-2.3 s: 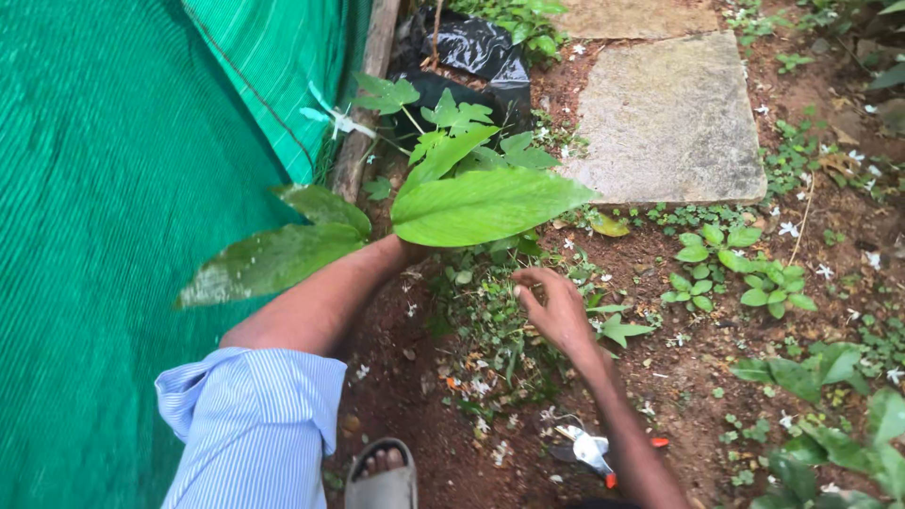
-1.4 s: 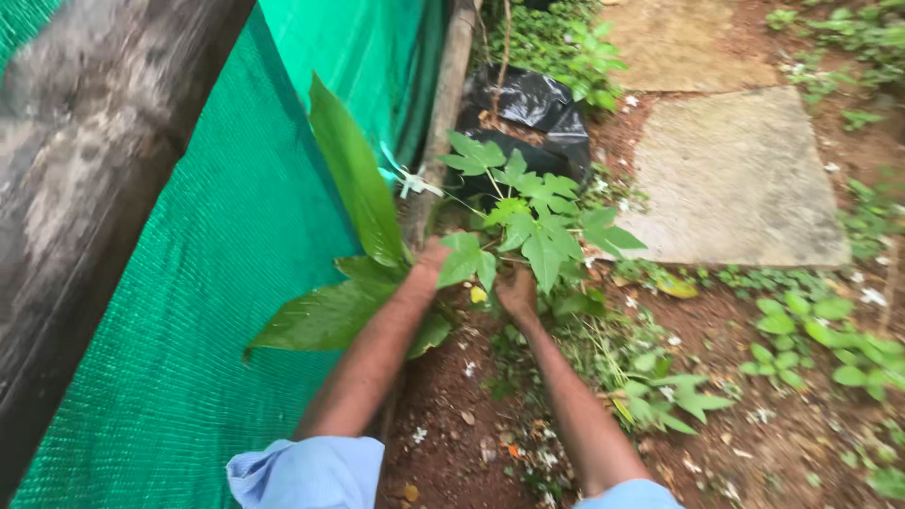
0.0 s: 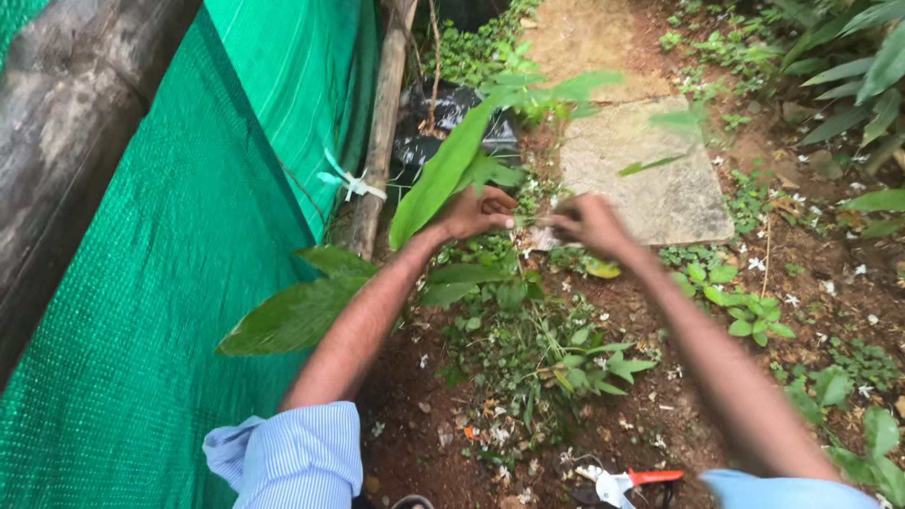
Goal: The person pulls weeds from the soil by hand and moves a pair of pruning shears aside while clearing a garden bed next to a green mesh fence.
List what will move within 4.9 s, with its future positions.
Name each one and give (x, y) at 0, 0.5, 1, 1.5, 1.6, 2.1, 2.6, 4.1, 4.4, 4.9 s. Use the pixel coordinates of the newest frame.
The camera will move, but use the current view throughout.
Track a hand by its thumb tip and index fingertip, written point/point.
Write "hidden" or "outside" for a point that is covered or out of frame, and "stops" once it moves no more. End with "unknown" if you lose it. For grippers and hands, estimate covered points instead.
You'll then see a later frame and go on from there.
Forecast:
papaya seedling with lobed leaves: (580, 127) (554, 277) (546, 242) stops
small leafy weed clump: hidden hidden hidden (465, 281) (465, 281) (491, 256) (484, 261) (481, 277) (475, 282) (470, 303)
left hand: (514, 223)/(514, 206) (477, 307)/(467, 302) (436, 300)/(433, 269) (410, 265)/(428, 236) (422, 273)/(439, 258) (412, 299)/(415, 293) (431, 292)/(430, 290) (429, 293)/(422, 286) (411, 296)/(409, 290) (410, 303)/(414, 297)
right hand: (552, 224)/(552, 229) (582, 373)/(590, 374) (477, 288)/(470, 269) (484, 292)/(477, 266) (479, 294)/(470, 277) (503, 270)/(496, 264) (485, 281)/(502, 282) (492, 291)/(486, 277) (484, 298)/(485, 286) (480, 311)/(473, 309)

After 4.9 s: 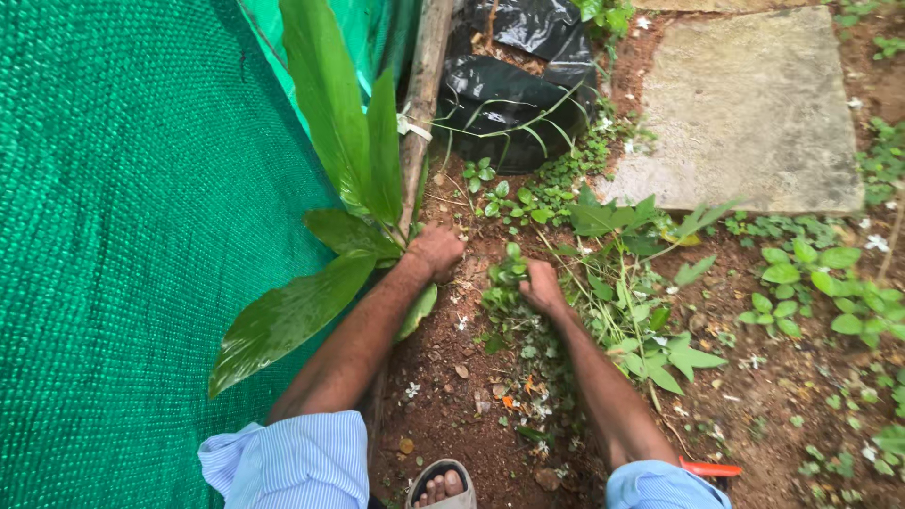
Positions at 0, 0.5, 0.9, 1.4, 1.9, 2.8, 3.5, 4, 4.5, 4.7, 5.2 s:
papaya seedling with lobed leaves: (622, 223) (622, 223) (624, 233) (717, 233) stops
pile of pulled weeds: (594, 328) (594, 328) (615, 360) (644, 318) stops
small leafy weed clump: (509, 273) (530, 292) hidden hidden hidden hidden hidden hidden hidden hidden hidden
left hand: (441, 270)/(445, 263) (451, 278)/(454, 259) (448, 264)/(452, 261) (437, 249)/(440, 242) (447, 254)/(453, 236) (443, 252)/(449, 232) (439, 231)/(441, 224) (435, 184)/(436, 151) (430, 172)/(433, 140) stops
right hand: (519, 280)/(512, 276) (467, 330)/(465, 290) (583, 309)/(585, 307) (510, 257)/(541, 251) (505, 214)/(498, 198) (505, 201)/(505, 180) (536, 247)/(535, 239) (542, 227)/(541, 214) (482, 220)/(489, 198) (485, 212)/(478, 210) (552, 209)/(563, 204)

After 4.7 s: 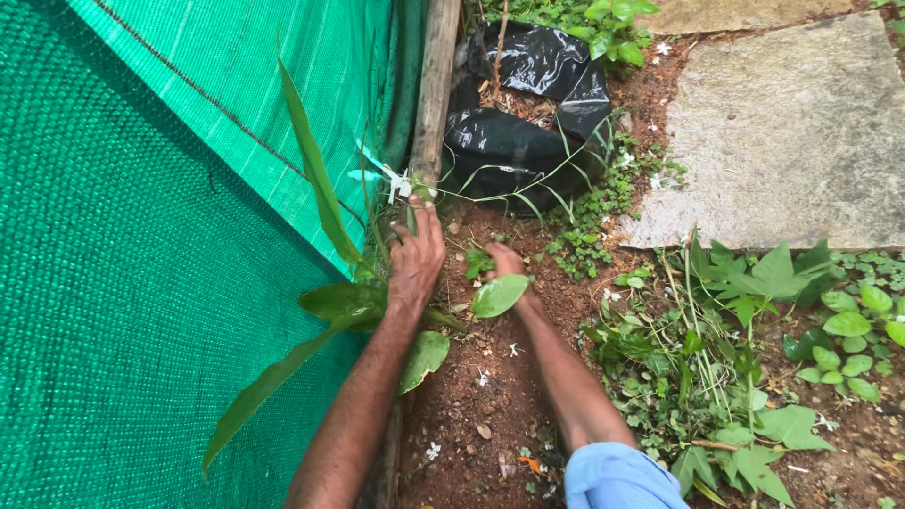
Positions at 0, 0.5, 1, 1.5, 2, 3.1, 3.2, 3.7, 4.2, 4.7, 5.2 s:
long thin grass stem: (526, 188) (526, 188) (525, 161) (669, 192) hidden hidden hidden hidden hidden hidden hidden
left hand: (417, 235)/(423, 204) (420, 235)/(424, 203) (424, 268)/(418, 217) (427, 255)/(425, 216) (431, 265)/(415, 207) (426, 252)/(424, 196) (433, 252)/(420, 196) (441, 224)/(412, 196) (439, 245)/(410, 197) (442, 234)/(411, 191) (434, 234)/(412, 199)
right hand: (494, 256)/(488, 254) (564, 249)/(576, 242) (482, 161)/(462, 176) (646, 196)/(630, 217) (563, 256)/(590, 219) (545, 231)/(539, 221) (541, 243)/(532, 230) (665, 194)/(669, 188) (599, 210)/(609, 197) (655, 197)/(656, 193) (596, 209)/(593, 202)

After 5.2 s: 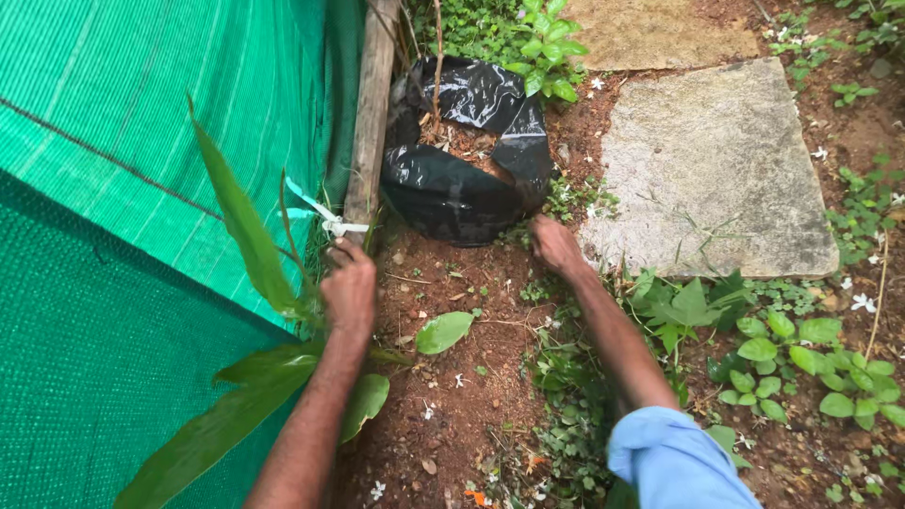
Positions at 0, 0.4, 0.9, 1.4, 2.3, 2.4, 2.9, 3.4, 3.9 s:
left hand: (368, 275)/(341, 238) (504, 269)/(500, 218) (507, 319)/(513, 260) (542, 286)/(546, 267) (485, 393)/(507, 385) (487, 412)/(499, 399) (401, 329)/(411, 306) (419, 366)/(396, 345) (427, 362)/(407, 334)
right hand: (538, 241)/(536, 233) (536, 257)/(527, 252) (558, 277)/(564, 251) (562, 284)/(552, 274) (579, 316)/(570, 307) (547, 327)/(541, 318) (539, 284)/(541, 279) (532, 241)/(530, 224) (563, 238)/(562, 239)

